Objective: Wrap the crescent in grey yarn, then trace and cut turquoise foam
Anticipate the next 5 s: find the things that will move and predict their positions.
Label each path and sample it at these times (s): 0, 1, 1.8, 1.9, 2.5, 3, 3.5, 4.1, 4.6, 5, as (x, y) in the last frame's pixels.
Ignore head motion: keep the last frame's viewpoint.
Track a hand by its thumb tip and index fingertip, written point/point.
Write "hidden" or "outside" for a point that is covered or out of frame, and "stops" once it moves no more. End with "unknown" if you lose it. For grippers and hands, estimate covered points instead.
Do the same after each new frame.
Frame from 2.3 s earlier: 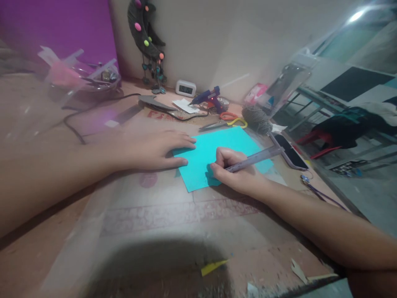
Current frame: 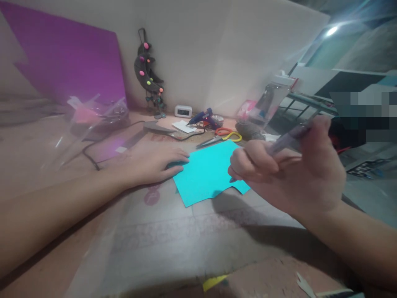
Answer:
translucent purple mechanical pencil: (279, 146) (244, 153) (245, 153) (245, 153) (245, 152) (245, 153) (244, 154) (236, 174) (233, 172) (240, 173)
turquoise foam sheet: (211, 170) (211, 170) (211, 170) (211, 170) (211, 170) (211, 170) (211, 170) (211, 170) (209, 170) (200, 176)
left hand: (183, 169)/(189, 164) (184, 169)/(189, 164) (183, 168)/(189, 164) (183, 168)/(189, 165) (183, 168)/(189, 165) (183, 169)/(189, 164) (184, 168)/(189, 164) (182, 166)/(186, 158) (186, 174)/(189, 153) (174, 153)/(182, 146)
right hand: (311, 103)/(280, 170) (253, 128)/(255, 160) (254, 128)/(255, 159) (252, 129)/(255, 159) (256, 123)/(256, 159) (257, 125)/(255, 161) (257, 123)/(254, 161) (237, 139)/(222, 161) (207, 170)/(206, 174) (207, 170)/(206, 175)

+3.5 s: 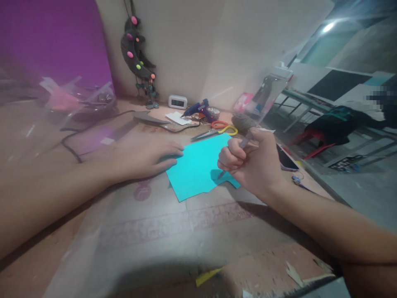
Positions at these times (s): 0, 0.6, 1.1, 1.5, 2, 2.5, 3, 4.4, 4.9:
translucent purple mechanical pencil: (242, 147) (232, 167) (230, 166) (236, 166) (235, 172) (236, 162) (217, 153) (219, 159) (220, 158)
turquoise foam sheet: (205, 165) (205, 165) (204, 163) (194, 169) (197, 170) (197, 167) stops
left hand: (177, 162)/(183, 157) (176, 159)/(181, 151) (180, 168)/(183, 145) (167, 145)/(176, 138) (165, 150)/(175, 144) (174, 150)/(176, 147) (194, 173)/(184, 178) (196, 180)/(194, 179) (196, 179)/(195, 177)
right hand: (257, 113)/(251, 154) (235, 130)/(219, 153) (202, 163)/(201, 168) (202, 164)/(200, 169) (197, 178)/(210, 179) (200, 163)/(213, 168) (231, 133)/(211, 157) (246, 120)/(245, 150) (248, 117)/(246, 151)

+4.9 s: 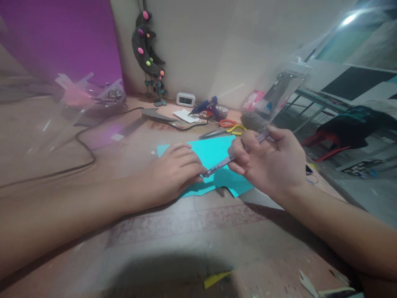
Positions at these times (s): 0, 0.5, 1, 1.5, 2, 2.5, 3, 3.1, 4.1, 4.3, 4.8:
translucent purple mechanical pencil: (232, 158) (232, 158) (231, 158) (240, 163) (245, 162) (246, 170) (244, 166) (243, 167) (241, 163) (241, 165) (249, 164)
left hand: (206, 178)/(204, 176) (205, 177)/(202, 178) (205, 178)/(203, 177) (204, 183)/(199, 183) (188, 161)/(186, 140) (187, 163)/(186, 146) stops
right hand: (265, 115)/(261, 151) (263, 119)/(264, 151) (273, 111)/(261, 152) (224, 160)/(214, 172) (223, 152)/(208, 170) (206, 175)/(220, 177) (210, 171)/(222, 174) (210, 172)/(222, 175) (210, 172)/(222, 174) (209, 171)/(222, 174) (209, 164)/(220, 171)

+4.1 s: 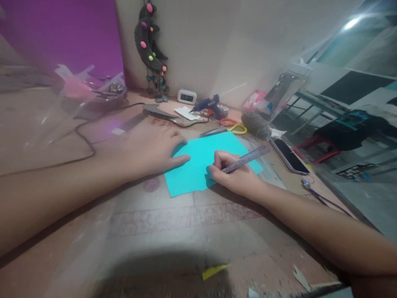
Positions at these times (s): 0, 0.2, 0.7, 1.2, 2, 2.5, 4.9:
translucent purple mechanical pencil: (241, 161) (241, 163) (248, 161) (250, 136) (248, 137) (254, 128) (235, 146)
left hand: (188, 158)/(186, 144) (187, 158)/(186, 145) (188, 158)/(186, 145) (189, 158)/(187, 147) (188, 152)/(189, 152) (184, 146)/(185, 148) (146, 117)/(153, 119)
right hand: (210, 169)/(222, 171) (209, 168)/(222, 171) (210, 161)/(220, 168) (240, 130)/(233, 131) (244, 138)/(244, 137) (249, 131)/(251, 130) (240, 144)/(235, 143)

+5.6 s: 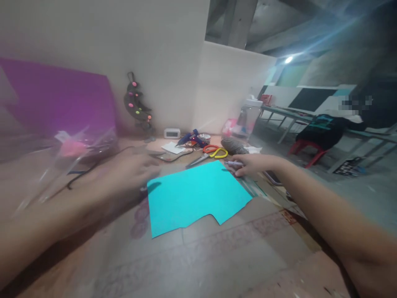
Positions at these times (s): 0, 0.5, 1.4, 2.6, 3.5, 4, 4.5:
translucent purple mechanical pencil: (236, 165) (233, 161) (233, 149) (196, 214) (199, 214) (194, 208) (200, 186)
left hand: (160, 168)/(158, 167) (166, 201)/(170, 177) (171, 201)/(172, 182) (175, 213)/(192, 200) (175, 213)/(191, 200) (175, 212)/(191, 201) (174, 212)/(190, 197)
right hand: (237, 174)/(230, 165) (237, 169)/(234, 164) (228, 154)/(225, 149) (196, 220)/(192, 221) (200, 219)/(202, 222) (198, 212)/(195, 212) (195, 196)/(197, 200)

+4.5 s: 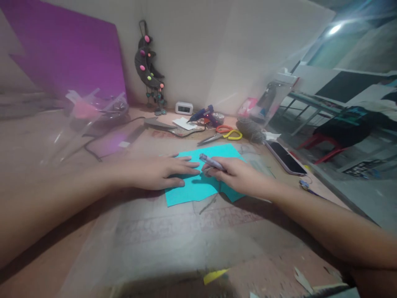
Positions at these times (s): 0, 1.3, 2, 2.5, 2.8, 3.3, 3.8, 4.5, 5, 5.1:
translucent purple mechanical pencil: (213, 163) (220, 182) (234, 142) (241, 161) (241, 172) (238, 170) (237, 171) stops
left hand: (185, 184)/(200, 173) (179, 171)/(191, 167) stops
right hand: (207, 172)/(207, 176) (221, 196)/(224, 202) (228, 148)/(227, 148) (218, 151)/(206, 160) (203, 174)/(210, 185) (205, 176)/(218, 178) (204, 177)/(218, 179) (199, 180)/(214, 181) (203, 180)/(217, 182) (204, 179)/(217, 181)

